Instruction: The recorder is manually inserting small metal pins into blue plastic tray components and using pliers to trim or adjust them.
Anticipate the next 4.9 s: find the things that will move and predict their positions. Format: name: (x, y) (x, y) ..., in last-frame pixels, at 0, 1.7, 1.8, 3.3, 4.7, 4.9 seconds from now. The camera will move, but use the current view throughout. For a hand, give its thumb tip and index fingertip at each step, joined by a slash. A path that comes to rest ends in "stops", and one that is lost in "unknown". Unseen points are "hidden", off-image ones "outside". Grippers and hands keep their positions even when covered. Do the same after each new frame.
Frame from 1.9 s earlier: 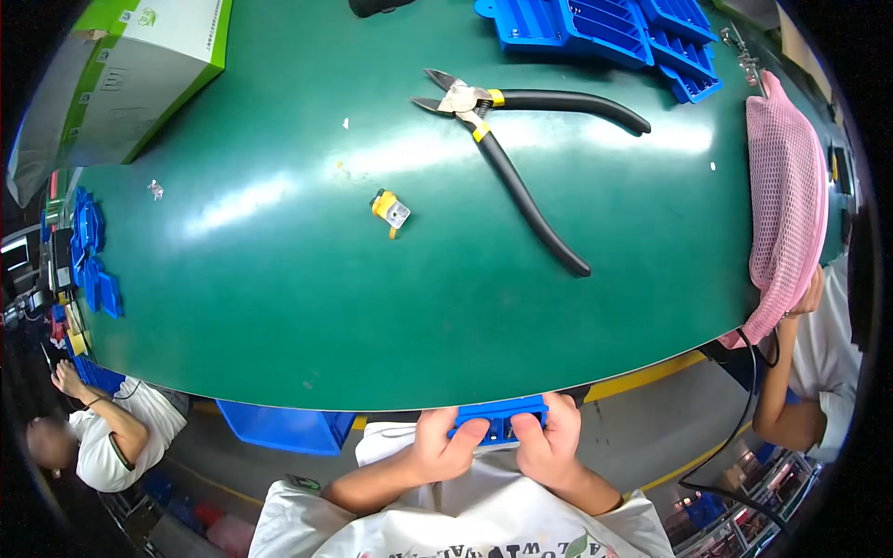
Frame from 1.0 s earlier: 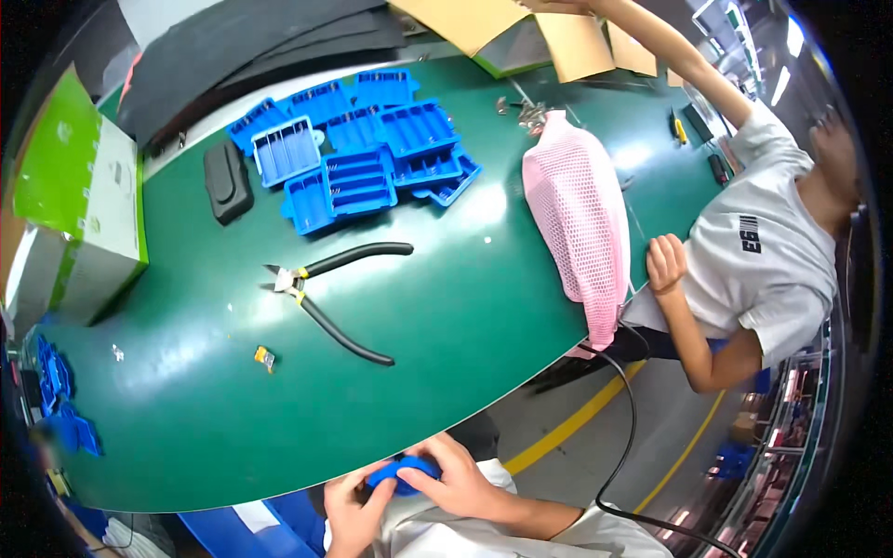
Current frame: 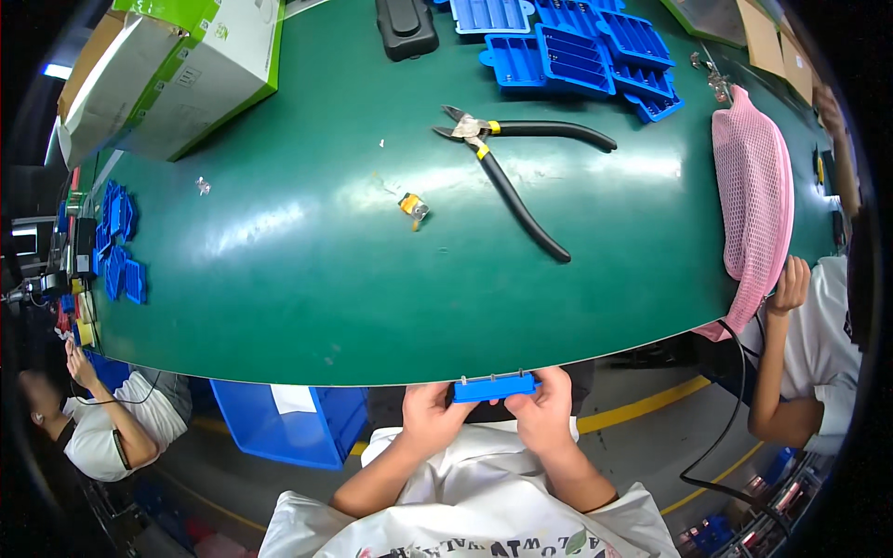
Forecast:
blue plastic battery tray: (494, 388) (504, 390) (503, 392) (493, 407) (153, 235) (124, 169)
left hand: (477, 394)/(476, 367) (472, 402)/(485, 370) (469, 400)/(486, 370) (436, 404)/(479, 372) (176, 302)/(141, 273) (194, 303)/(168, 266)
right hand: (495, 403)/(499, 364) (506, 394)/(491, 373) (501, 391)/(490, 375) (498, 391)/(480, 389) (572, 269)/(577, 255) (572, 122)/(584, 84)

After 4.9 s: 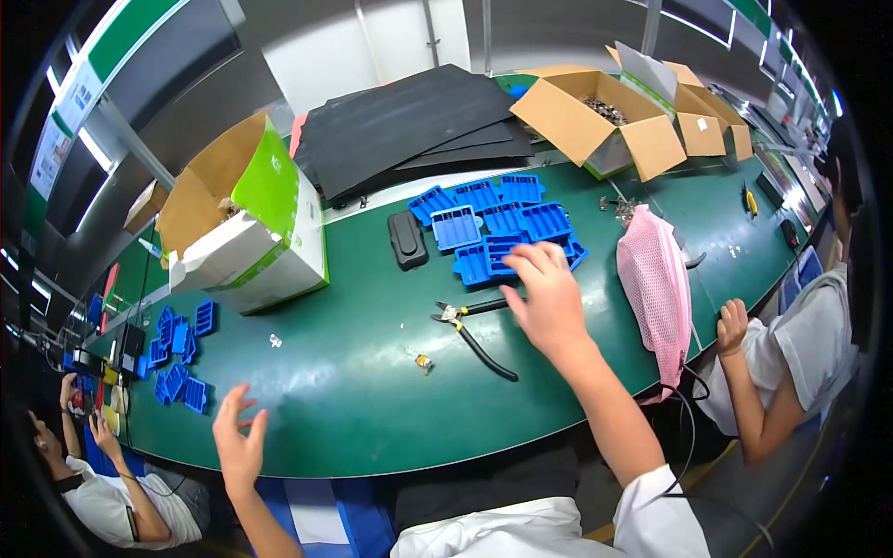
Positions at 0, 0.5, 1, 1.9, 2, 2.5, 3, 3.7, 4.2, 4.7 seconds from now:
blue plastic battery tray: (504, 255) (496, 256) (484, 298) (400, 319) (397, 319) (398, 318) (393, 317) (394, 315) (398, 315) (390, 317)
black and yellow cutting pliers: (476, 322) (476, 322) (476, 322) (453, 308) (451, 299) (437, 289) (421, 302) (411, 301) (417, 301) (427, 300)
left hand: (263, 418)/(245, 387) (356, 390)/(347, 354) (480, 320)/(457, 259) (410, 329)/(403, 308) (409, 327)/(403, 306) (407, 326)/(403, 310) (403, 323)/(401, 304) (404, 320)/(404, 299) (409, 323)/(409, 302) (401, 322)/(397, 300)
right hand: (512, 295)/(513, 270) (529, 253)/(524, 247) (515, 298)/(507, 287) (500, 339)/(493, 295) (500, 328)/(496, 288) (486, 314)/(488, 289) (479, 334)/(463, 294) (473, 326)/(459, 289) (483, 316)/(467, 297) (487, 320)/(472, 294)

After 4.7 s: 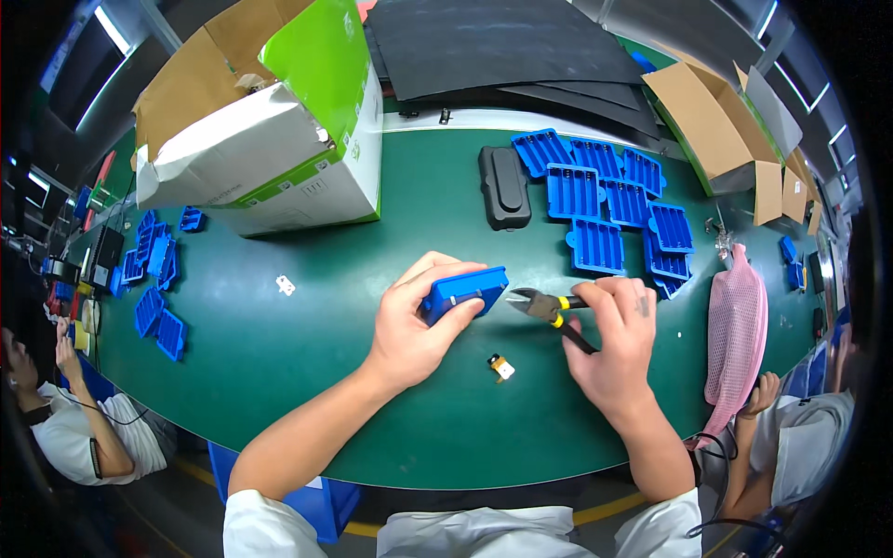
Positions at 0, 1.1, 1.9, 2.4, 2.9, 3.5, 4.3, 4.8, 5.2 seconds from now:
blue plastic battery tray: (466, 292) (471, 297) (475, 293) (477, 300) (478, 311) (487, 323) (465, 315) (552, 462) (536, 485)
black and yellow cutting pliers: (573, 315) (573, 312) (581, 326) (567, 344) (557, 341) (554, 338) (630, 377) (644, 362) (644, 362)
left hand: (480, 304)/(482, 271) (488, 304)/(487, 278) (477, 316)/(491, 281) (486, 323)/(495, 284) (478, 337)/(493, 285) (492, 341)/(506, 300) (458, 332)/(458, 288) (528, 517)/(523, 473) (514, 500)/(513, 482)
right hand: (581, 324)/(584, 294) (580, 320)/(582, 291) (579, 331)/(584, 295) (567, 344)/(568, 316) (554, 349)/(557, 313) (555, 348)/(557, 314) (606, 388)/(638, 352) (545, 512)/(548, 479) (556, 492)/(544, 490)

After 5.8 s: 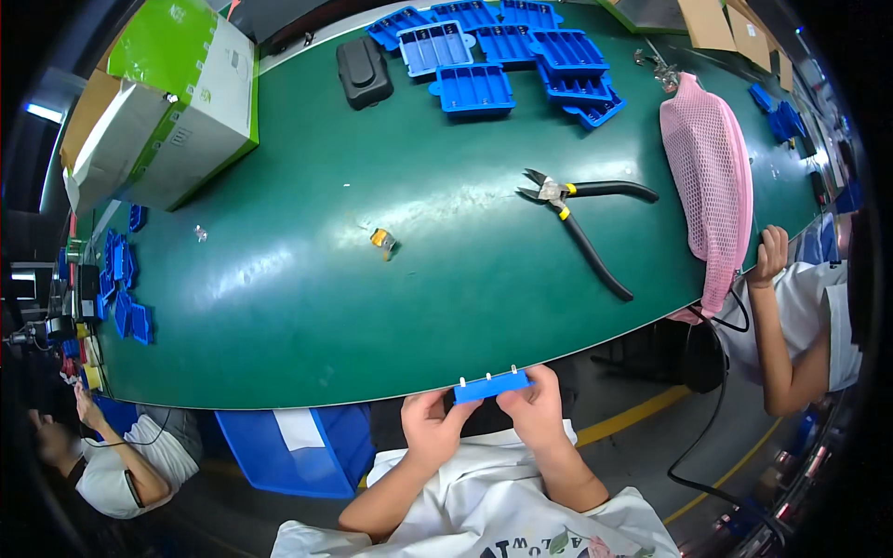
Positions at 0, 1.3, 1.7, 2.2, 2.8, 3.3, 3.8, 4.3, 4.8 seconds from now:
blue plastic battery tray: (491, 386) (483, 408) (487, 399) (488, 404) (488, 409) (499, 417) (493, 415) (475, 421) (382, 199)
left hand: (480, 409)/(462, 377) (472, 429)/(476, 372) (469, 415)/(481, 386) (476, 400)/(478, 383) (465, 402)/(485, 395) (478, 407)/(491, 399) (470, 408)/(484, 396) (460, 419)/(464, 408) (408, 218)/(387, 159)
right hand: (491, 400)/(494, 371) (482, 414)/(478, 399) (484, 403)/(479, 389) (489, 393)/(480, 384) (495, 394)/(485, 393) (504, 403)/(494, 406) (497, 397)/(487, 396) (488, 408)/(497, 398) (650, 55)/(648, 54)

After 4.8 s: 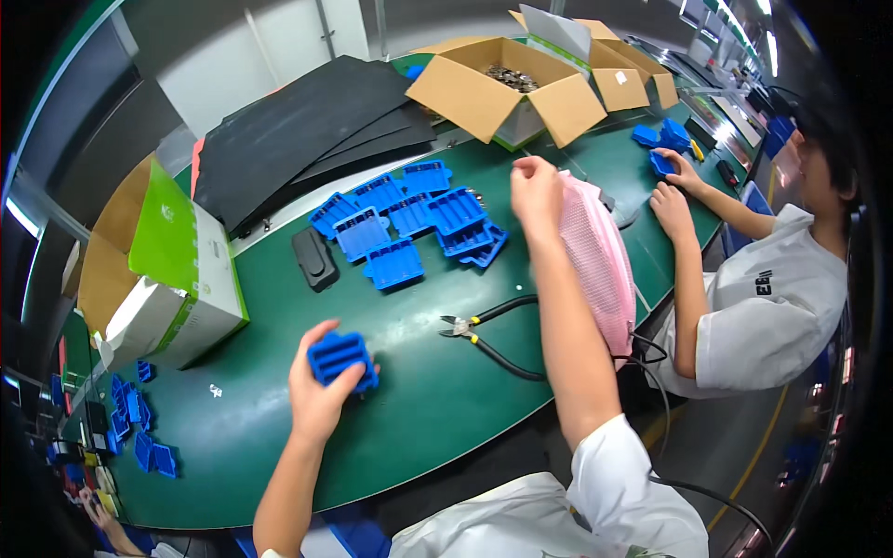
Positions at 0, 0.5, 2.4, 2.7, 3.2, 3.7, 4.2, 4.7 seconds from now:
blue plastic battery tray: (342, 361) (336, 342) (351, 348) stops
small metal contact pin: hidden hidden (365, 318) (365, 321) (369, 344) (367, 338) (367, 331) (371, 326)
left hand: (362, 371)/(338, 332) (350, 344)/(333, 315) (356, 341)/(340, 324) (362, 344)/(345, 324) stops
right hand: (516, 172)/(517, 169) (528, 164)/(526, 157) (375, 338)/(367, 325) (377, 338)/(368, 327) (380, 345)/(372, 337) (378, 347)/(369, 336) (378, 342)/(370, 331) (383, 338)/(374, 328)

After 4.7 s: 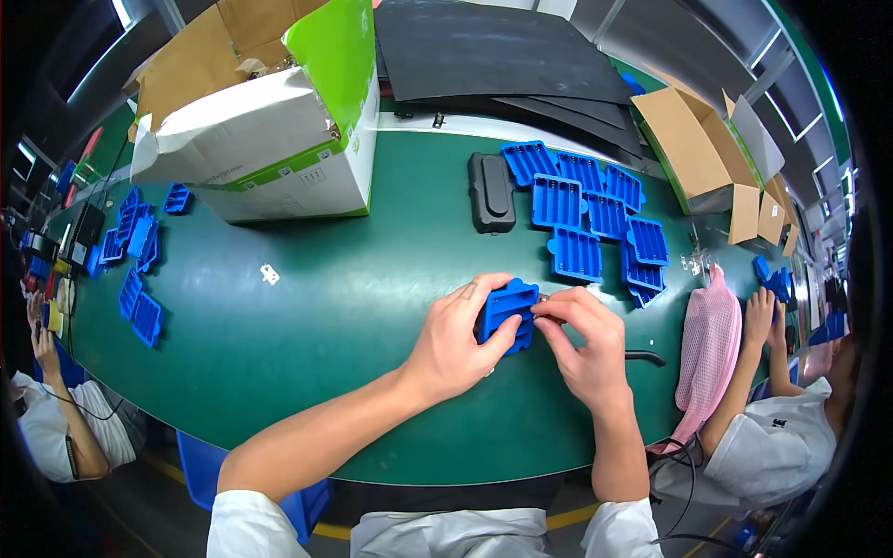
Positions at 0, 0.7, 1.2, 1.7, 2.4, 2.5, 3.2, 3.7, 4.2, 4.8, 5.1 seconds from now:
blue plastic battery tray: (508, 315) (510, 317) (514, 323) (510, 321) (510, 325) (509, 324) (463, 327) (467, 323) (481, 303) (495, 314) (498, 315)
small metal contact pin: (539, 306) (541, 307) (545, 316) (536, 314) (533, 323) (531, 322) hidden hidden hidden hidden hidden
small metal contact pin: hidden hidden hidden hidden hidden hidden hidden hidden (611, 253) (535, 312) (532, 319)
left hand: (516, 321)/(508, 285) (519, 320)/(513, 282) (519, 327)/(520, 290) (514, 322)/(513, 291) (516, 328)/(518, 294) (511, 326)/(514, 292) (502, 333)/(482, 300) (504, 317)/(472, 297) (502, 305)/(492, 268) (504, 302)/(506, 271) (506, 303)/(508, 272)
right hand: (540, 325)/(544, 311) (546, 323)/(548, 308) (536, 330)/(549, 282) (542, 311)/(545, 314) (538, 317)/(549, 323) (538, 314)/(546, 321) (630, 287)/(590, 308) (683, 260)/(686, 259) (608, 271)/(619, 245) (529, 332)/(533, 300) (530, 334)/(531, 302)

